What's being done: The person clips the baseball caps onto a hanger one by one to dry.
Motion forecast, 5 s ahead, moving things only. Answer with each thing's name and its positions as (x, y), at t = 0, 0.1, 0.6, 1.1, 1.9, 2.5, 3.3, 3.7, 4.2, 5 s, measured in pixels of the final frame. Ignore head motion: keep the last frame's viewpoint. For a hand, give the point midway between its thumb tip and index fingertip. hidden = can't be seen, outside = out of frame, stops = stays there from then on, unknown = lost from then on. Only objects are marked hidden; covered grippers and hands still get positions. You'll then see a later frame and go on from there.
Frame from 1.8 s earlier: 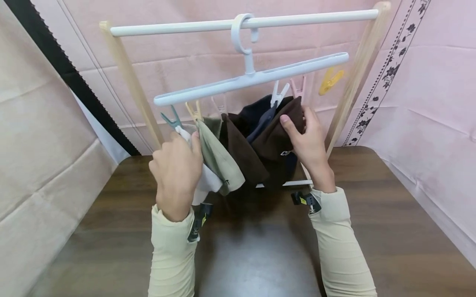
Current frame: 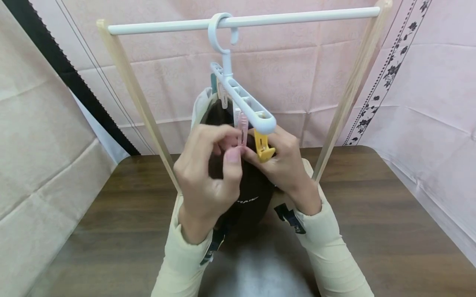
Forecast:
light blue clip hanger: (238, 93) (236, 92) (232, 97) (230, 98) (227, 96) (226, 96) (225, 94) (218, 89) (215, 88) (215, 86)
dark navy cap with R logo: (287, 166) (287, 166) (287, 166) (287, 166) (285, 159) (285, 160) (279, 141) (288, 149) (305, 172) (303, 197)
brown Colorado baseball cap: (247, 188) (249, 194) (241, 190) (237, 184) stops
left hand: (237, 136) (244, 143) (243, 144) (243, 152) (234, 149) (236, 149) (236, 148) (217, 136) (201, 128) (214, 122)
right hand: (241, 143) (238, 142) (233, 143) (274, 121) (286, 164) (290, 151) (287, 139) (288, 142) (296, 133) (322, 160)

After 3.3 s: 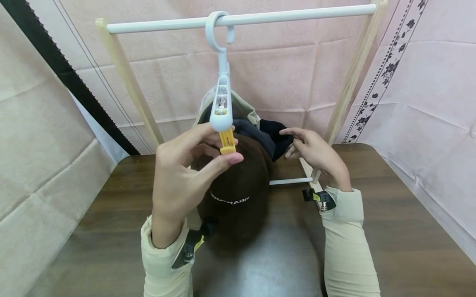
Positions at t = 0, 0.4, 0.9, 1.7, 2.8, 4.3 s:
light blue clip hanger: (222, 92) (215, 87) (212, 85) (212, 84) (222, 90) (228, 89)
dark navy cap with R logo: (277, 139) (285, 147) (302, 168) (302, 193) hidden (243, 188)
left hand: (234, 146) (214, 134) (199, 126) (212, 120) (231, 124) (242, 128)
right hand: (286, 137) (287, 140) (294, 131) (320, 158) unknown

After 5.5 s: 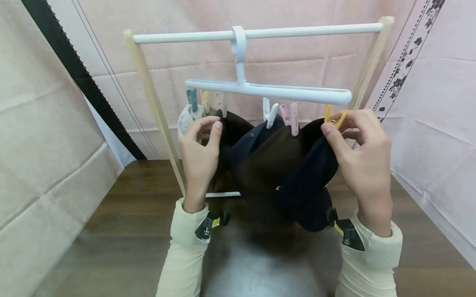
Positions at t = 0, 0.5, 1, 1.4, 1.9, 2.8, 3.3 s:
light blue clip hanger: (251, 89) (253, 87) (260, 86) (261, 85) (263, 82) (263, 86) (263, 86)
dark navy cap with R logo: (311, 180) (320, 154) (320, 147) (320, 135) (322, 128) (328, 141) (328, 141)
white baseball cap: (185, 121) (176, 121) (181, 138) (181, 138) (187, 129) (194, 156) (194, 156)
khaki baseball cap: (209, 111) (201, 137) (224, 158) (232, 164) (222, 153) stops
brown baseball cap: (232, 130) (245, 149) stops
left hand: (218, 120) (197, 121) (215, 134) (221, 135) (207, 123) (169, 141) (174, 165)
right hand: (326, 124) (338, 108) (331, 106) (332, 110) (328, 112) (339, 149) (328, 158)

